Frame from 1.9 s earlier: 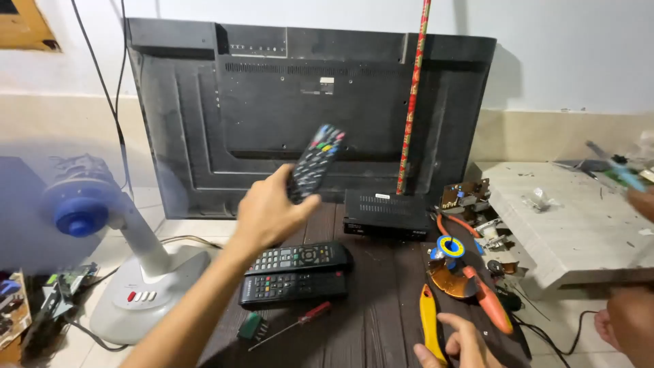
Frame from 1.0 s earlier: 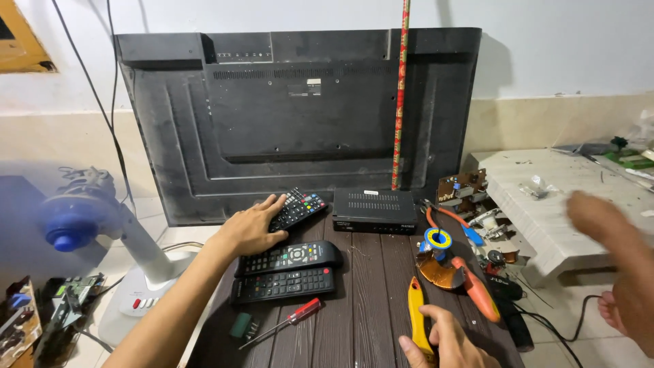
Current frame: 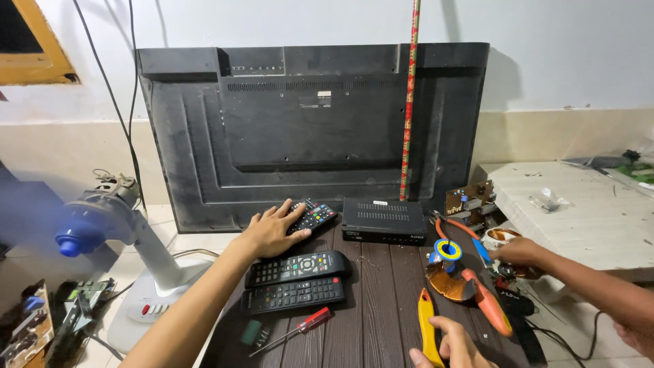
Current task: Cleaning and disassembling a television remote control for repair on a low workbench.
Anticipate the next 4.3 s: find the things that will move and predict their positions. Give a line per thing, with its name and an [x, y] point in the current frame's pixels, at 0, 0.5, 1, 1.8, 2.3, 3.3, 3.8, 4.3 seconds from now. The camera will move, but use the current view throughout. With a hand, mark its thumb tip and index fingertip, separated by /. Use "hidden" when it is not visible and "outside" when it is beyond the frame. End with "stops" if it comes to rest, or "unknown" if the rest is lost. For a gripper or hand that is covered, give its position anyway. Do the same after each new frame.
black remote with colorful buttons: [301, 222] [293, 225] [289, 228] [287, 231] stops
black remote with round gray navigation pad: [296, 269] [296, 269] [296, 269] [296, 269] [296, 269] [318, 260] [357, 247] [378, 295]
yellow paintbrush with red tip: [428, 334] [428, 337] [428, 336] [427, 334] [427, 334] [426, 340] [445, 325] [383, 332]
left hand: [309, 231]/[303, 207] [290, 238]/[302, 203] [293, 251]/[306, 207] [319, 228]/[315, 210] [316, 223]/[314, 201] [333, 282]/[332, 252] [350, 204]/[378, 184] [352, 239]/[391, 241]
right hand: [417, 350]/[438, 319] [417, 352]/[439, 322] [418, 357]/[440, 323] [417, 352]/[439, 319] [418, 351]/[440, 318] [414, 367]/[434, 334] [452, 362]/[441, 344] [369, 330]/[362, 317]

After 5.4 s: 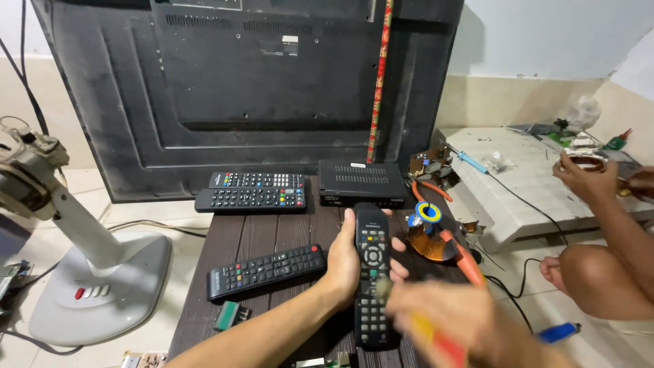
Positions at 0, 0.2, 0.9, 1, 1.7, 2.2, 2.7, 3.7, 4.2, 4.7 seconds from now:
yellow paintbrush with red tip: [419, 324] [439, 283] [404, 207] [396, 216] [413, 281] [425, 342] [431, 283] [434, 285] [434, 260] [430, 262]
left hand: [342, 209]/[387, 212] [341, 208]/[386, 211] [336, 209]/[393, 231] [338, 210]/[396, 229] [341, 212]/[385, 211] [336, 210]/[382, 208] [342, 213]/[386, 213] [339, 213]/[386, 209] [339, 216]/[386, 213] [336, 215]/[377, 210]
right hand: [406, 324]/[392, 312] [435, 285]/[428, 274] [383, 220]/[376, 206] [373, 233]/[366, 226] [400, 282]/[380, 272] [414, 337]/[394, 328] [409, 285]/[395, 269] [400, 285]/[396, 273] [406, 274]/[396, 268] [399, 265]/[392, 250]

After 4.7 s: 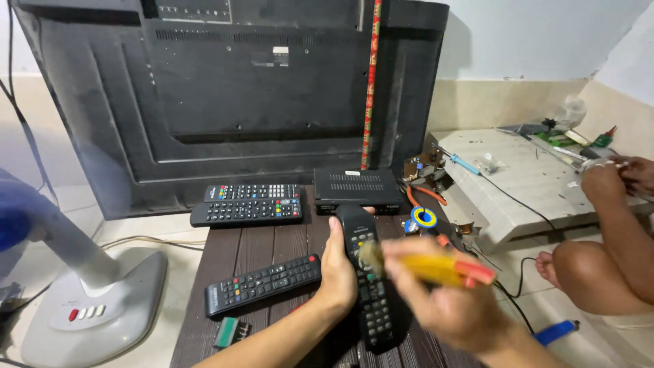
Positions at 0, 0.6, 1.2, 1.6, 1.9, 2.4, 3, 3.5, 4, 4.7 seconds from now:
black remote with round gray navigation pad: [369, 279] [360, 275] [373, 248] [399, 239] [399, 237] [393, 245] [359, 265] [353, 262] [353, 262] [363, 277]
yellow paintbrush with red tip: [424, 266] [419, 295] [421, 302] [421, 302] [421, 302] [421, 302] [528, 223] [423, 317] [419, 323] [395, 251]
left hand: [330, 222]/[370, 215] [316, 217]/[360, 205] [381, 234]/[379, 200] [410, 255]/[409, 213] [408, 250]/[411, 215] [419, 265]/[396, 213] [373, 221]/[350, 181] [320, 193]/[339, 179] [322, 197]/[344, 189] [316, 212]/[354, 204]
right hand: [394, 270]/[386, 256] [394, 305]/[392, 306] [417, 266]/[415, 241] [408, 244]/[407, 215] [410, 239]/[408, 216] [436, 326]/[433, 291] [455, 228]/[456, 196] [395, 322]/[389, 313] [390, 316]/[374, 293] [366, 263]/[365, 254]

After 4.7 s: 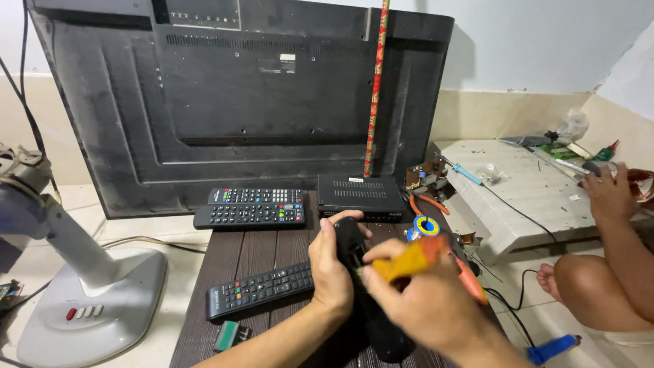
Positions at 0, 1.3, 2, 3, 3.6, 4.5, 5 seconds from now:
black remote with round gray navigation pad: [368, 290] [370, 294] [412, 255] [412, 240] [406, 237] [405, 242] [392, 228]
yellow paintbrush with red tip: [401, 265] [411, 215] [426, 288] stops
left hand: [322, 222]/[360, 215] [319, 226]/[367, 225] [434, 283]/[408, 214] [438, 271]/[409, 203] [424, 269]/[428, 201] [419, 267]/[427, 211] [410, 244]/[410, 191]
right hand: [372, 276]/[370, 267] [398, 222]/[399, 214] [451, 332]/[434, 292] [418, 249]/[406, 232] [403, 255]/[394, 234] [401, 257]/[393, 235] [412, 241]/[383, 243]

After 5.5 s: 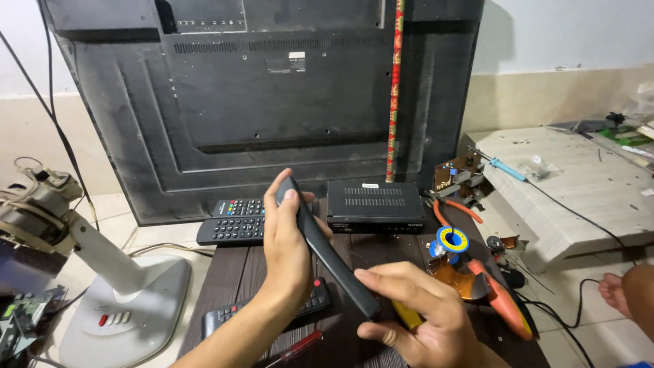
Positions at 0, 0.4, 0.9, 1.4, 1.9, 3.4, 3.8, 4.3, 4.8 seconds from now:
black remote with round gray navigation pad: [326, 250] [333, 255] [381, 239] [402, 277] [405, 279] [306, 241] [332, 255] [393, 291] [397, 289]
red-handled screwdriver: [288, 354] [288, 354] [288, 354] hidden hidden [367, 279] [373, 279] [440, 282] [440, 279]
left hand: [288, 199]/[287, 170] [296, 203]/[305, 179] [422, 296]/[390, 189] [393, 297]/[418, 250] [405, 305]/[422, 254] [263, 181]/[282, 148] [323, 209]/[333, 167] [399, 314]/[425, 253] [396, 308]/[425, 254]
right hand: [358, 333]/[358, 280] [364, 327]/[367, 278] [435, 262]/[423, 252] [416, 306]/[443, 266] [417, 303]/[447, 278] [394, 295]/[374, 268] [387, 288]/[379, 273] [445, 270]/[451, 268] [445, 272]/[448, 260]

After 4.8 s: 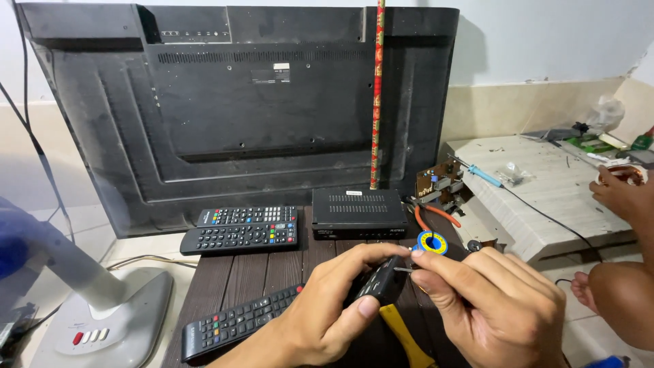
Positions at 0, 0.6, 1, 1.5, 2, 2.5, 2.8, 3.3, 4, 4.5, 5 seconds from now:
black remote with round gray navigation pad: [375, 285] [377, 284] [377, 284] [376, 282] [388, 281] [390, 277] [391, 279] [394, 279] [395, 286] [373, 261] [375, 265]
red-handled screwdriver: [409, 270] [411, 276] [413, 278] [444, 267] [448, 266] [448, 266] [443, 268] [434, 270] [421, 273] [468, 276] [441, 310]
left hand: [374, 303]/[401, 252] [383, 300]/[397, 256] [385, 303]/[395, 257] [387, 303]/[389, 252] [407, 305]/[387, 252] [405, 293]/[381, 246] [408, 298]/[380, 248] [411, 293]/[381, 250] [414, 302]/[385, 256] [377, 274]/[371, 236] [383, 277]/[386, 240]
right hand: [420, 269]/[423, 257] [428, 273]/[421, 257] [432, 283]/[411, 260] [446, 302]/[405, 261] [453, 285]/[420, 257] [448, 295]/[418, 251] [428, 289]/[409, 251] [442, 293]/[410, 256] [432, 286]/[417, 270] [445, 287]/[435, 267] [374, 301]/[398, 249]

